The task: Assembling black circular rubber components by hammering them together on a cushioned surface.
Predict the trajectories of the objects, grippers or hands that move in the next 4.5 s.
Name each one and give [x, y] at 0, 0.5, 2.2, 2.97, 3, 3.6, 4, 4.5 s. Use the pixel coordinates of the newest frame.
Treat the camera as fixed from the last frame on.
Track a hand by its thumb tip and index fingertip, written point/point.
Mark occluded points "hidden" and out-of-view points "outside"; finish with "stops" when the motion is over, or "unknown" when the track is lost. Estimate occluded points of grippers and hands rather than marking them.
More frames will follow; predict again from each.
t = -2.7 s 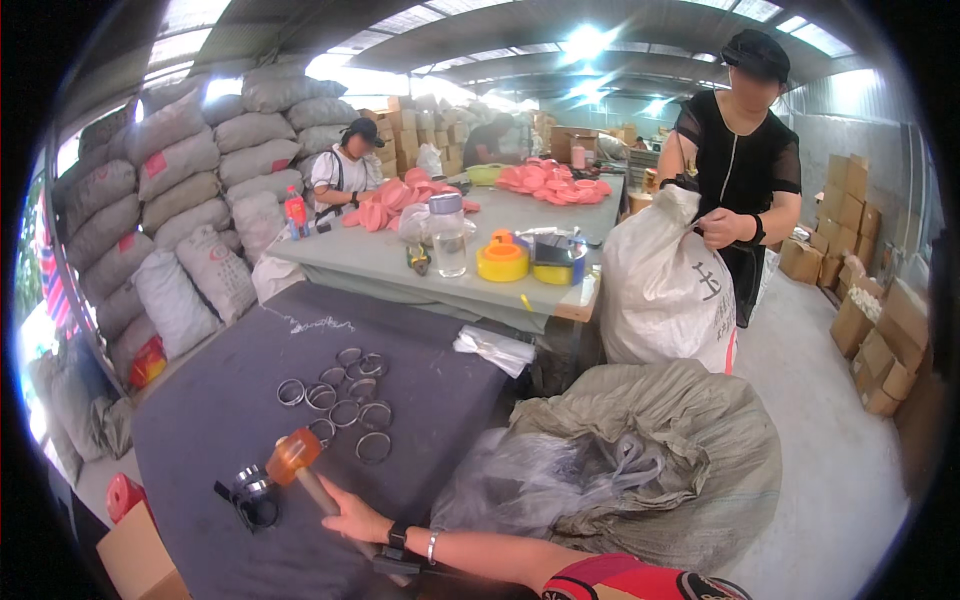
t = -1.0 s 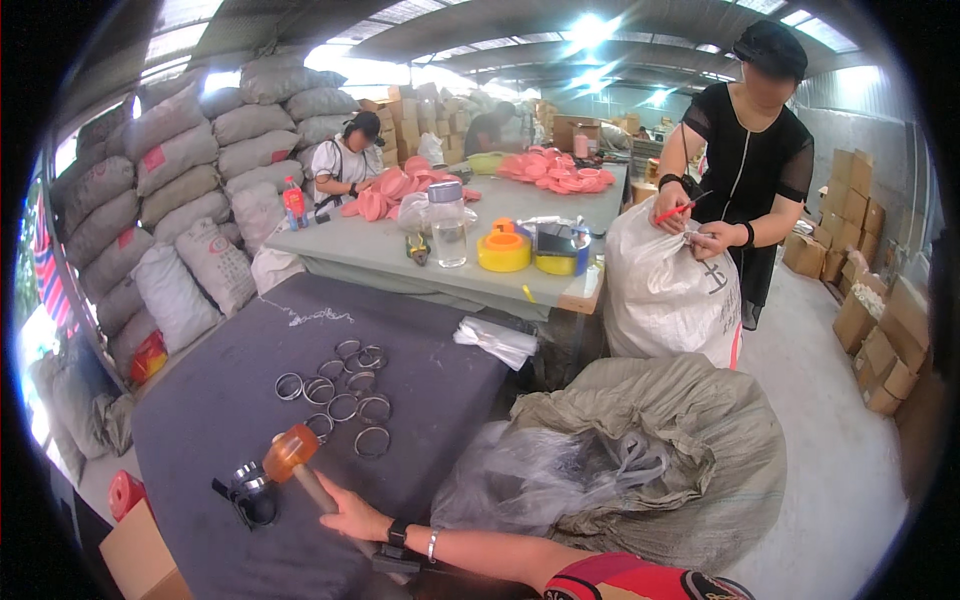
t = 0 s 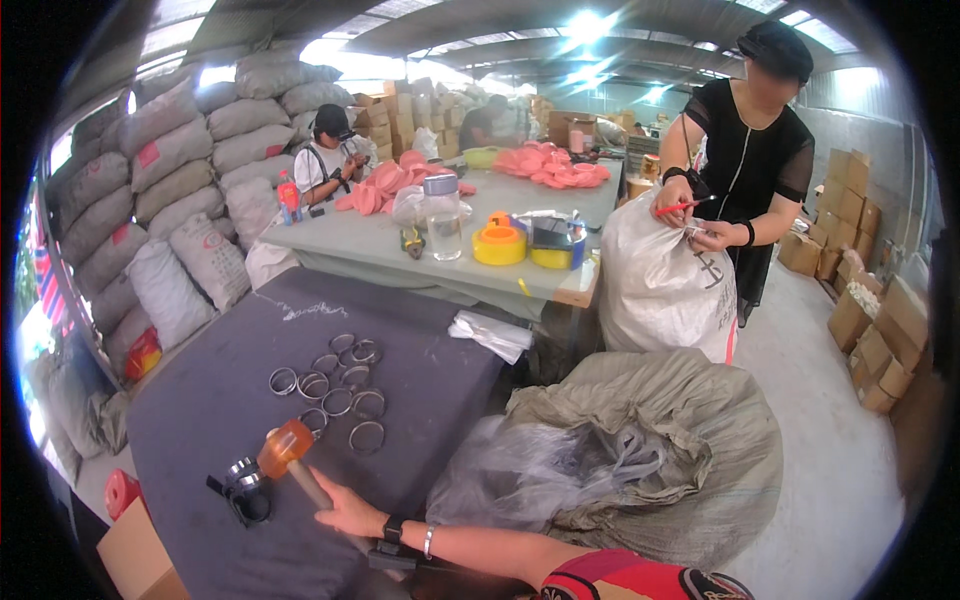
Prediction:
orange-headed mallet with wooden handle: [297, 469] [297, 468] [299, 474] outside [185, 595] [218, 563] [280, 597] outside
right hand: [318, 515]/[312, 464] [318, 514]/[310, 461] [319, 516]/[311, 465] outside/[191, 594] outside/[184, 588] [268, 595]/[219, 553] outside/[266, 592] outside

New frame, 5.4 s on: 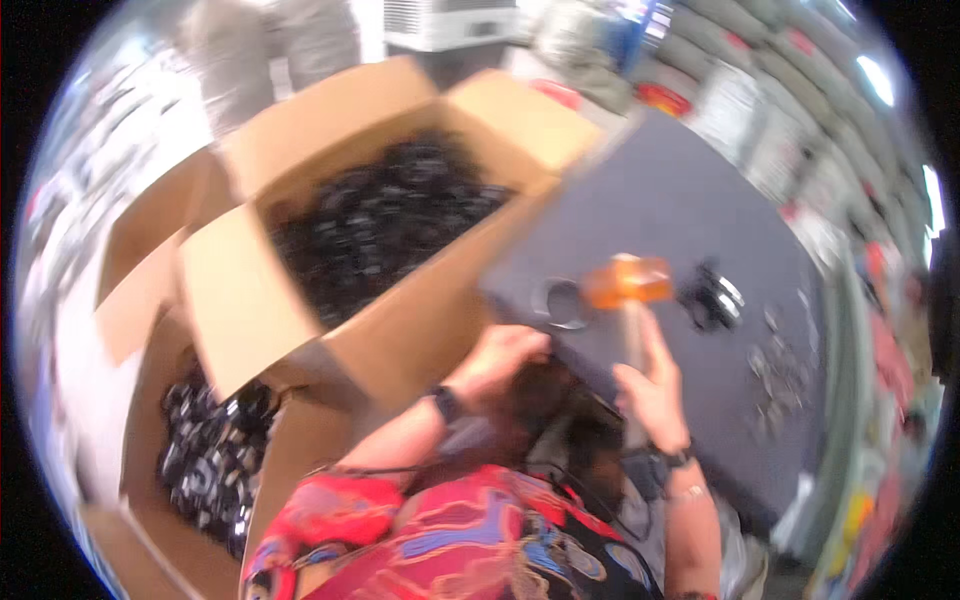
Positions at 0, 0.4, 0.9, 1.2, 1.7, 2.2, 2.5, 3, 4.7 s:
orange-headed mallet with wooden handle: [630, 315] [745, 331] [758, 386] [756, 384] [753, 381] [756, 381] [726, 326] [648, 296] [711, 281]
black ring component with metal band: [562, 306] [207, 299] hidden hidden hidden hidden hidden hidden hidden
black ring component with metal band: [722, 289] [722, 289] [722, 289] [722, 289] [733, 291] [617, 291] [564, 311] [573, 303] [489, 254]
left hand: [541, 338]/[544, 354] [228, 304]/[249, 301] [490, 239]/[497, 233] [681, 271]/[680, 269] [716, 290]/[708, 278] [564, 284]/[555, 304] [528, 342]/[527, 355] [540, 341]/[538, 356] [468, 291]/[481, 306]
right hand: [628, 371]/[653, 312] [721, 371]/[754, 333] [726, 400]/[747, 386] [722, 405]/[747, 387] [718, 404]/[745, 386] [718, 401]/[747, 382] [699, 382]/[738, 333] [636, 349]/[665, 292] [678, 339]/[710, 285]

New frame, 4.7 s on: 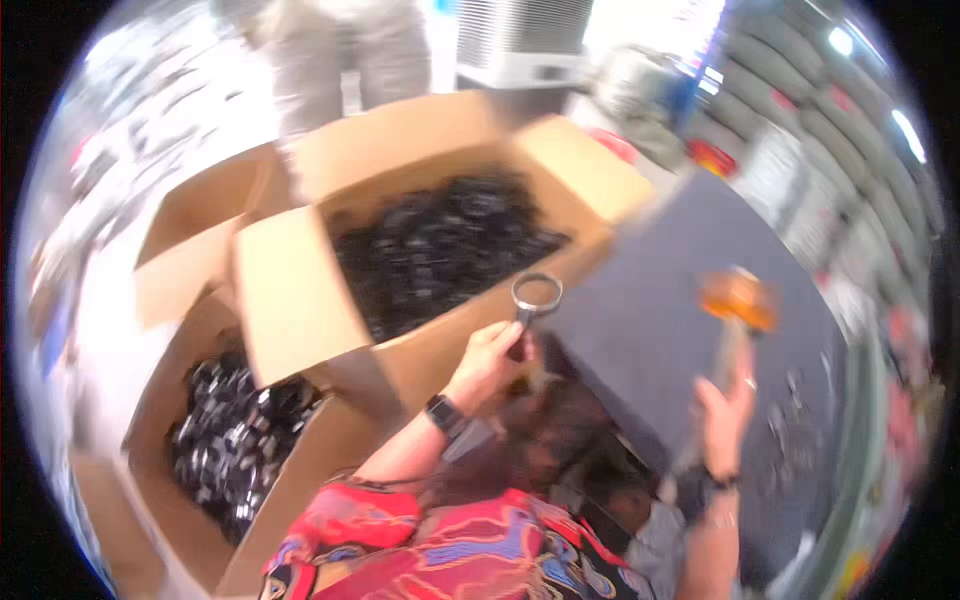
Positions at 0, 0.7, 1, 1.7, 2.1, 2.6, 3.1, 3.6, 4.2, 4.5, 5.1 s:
orange-headed mallet with wooden handle: [734, 333] [773, 446] [770, 441] [770, 437] [769, 330] [740, 338] [709, 403] [608, 357] [774, 352] [797, 443] [776, 450]
black ring component with metal band: [756, 378] [756, 378] [756, 378] [648, 346] [608, 354] [610, 356] [608, 351] [615, 356] [526, 274] hidden hidden
left hand: [511, 325]/[521, 340] [560, 262]/[564, 250] [735, 370]/[733, 353] [608, 356]/[602, 369] [573, 373]/[570, 391] [575, 375]/[572, 392] [576, 374]/[573, 391] [577, 381]/[574, 399] [498, 304]/[509, 318] [237, 308]/[253, 301] [718, 331]/[742, 323]
right hand: [699, 385]/[732, 337] [740, 456]/[766, 444] [737, 459]/[769, 444] [736, 457]/[770, 439] [735, 399]/[786, 337] [707, 401]/[752, 346] [662, 452]/[707, 404] [627, 414]/[626, 353] [741, 400]/[779, 364] [773, 446]/[788, 434] [741, 465]/[764, 453]

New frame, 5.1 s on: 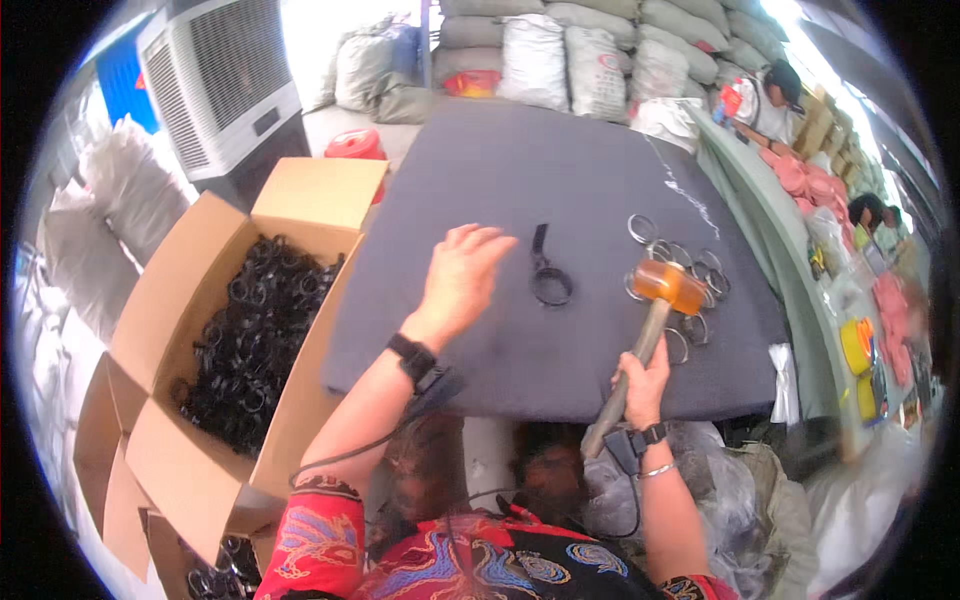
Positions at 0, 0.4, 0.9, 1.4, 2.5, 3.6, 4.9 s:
orange-headed mallet with wooden handle: [657, 315] [645, 316] [643, 310] [598, 306] [481, 284] [437, 406] [461, 254]
black ring component with metal band: [550, 285] [548, 274] [494, 310] [363, 389] [392, 368] [387, 361] [386, 370]
left hand: [484, 267]/[503, 241] [517, 273]/[523, 258] [463, 328]/[445, 333] [356, 420]/[367, 436] [384, 406]/[396, 420] [386, 401]/[399, 413] [381, 407]/[396, 422]
right hand: [626, 357]/[647, 326] [609, 359]/[641, 326] [610, 351]/[643, 318] [583, 348]/[594, 326] [474, 369]/[482, 295] [467, 447]/[441, 401] [469, 338]/[476, 257]

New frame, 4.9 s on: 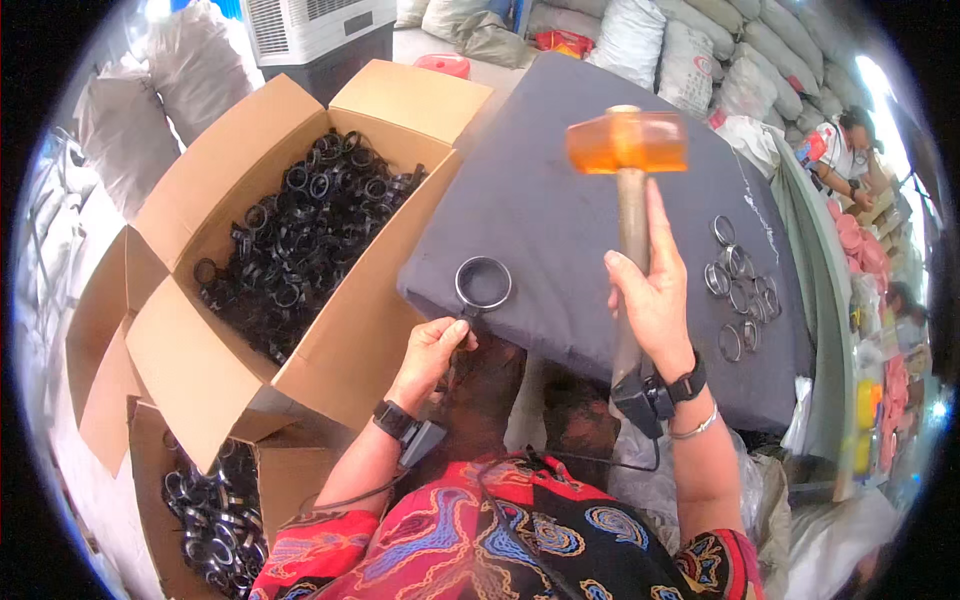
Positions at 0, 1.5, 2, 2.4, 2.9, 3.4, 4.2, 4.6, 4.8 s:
orange-headed mallet with wooden handle: [631, 189] [772, 378] [770, 369] [773, 361] [771, 369] [771, 369] [783, 373] [795, 373] [795, 373]
black ring component with metal band: [483, 283] [476, 281] [473, 273] [474, 278] [475, 277] [477, 277] [477, 278] [466, 275] [482, 275]
silver metal ring: [730, 342] [730, 342] [730, 342] [730, 342] [735, 348] [736, 326] [744, 326] stops
right hand: [611, 270]/[639, 197] [762, 371]/[758, 374] [756, 367]/[755, 376] [758, 367]/[770, 367] [727, 361]/[748, 350] [725, 339]/[744, 330] [749, 401]/[754, 394] [711, 340]/[715, 332] [670, 322]/[679, 307]

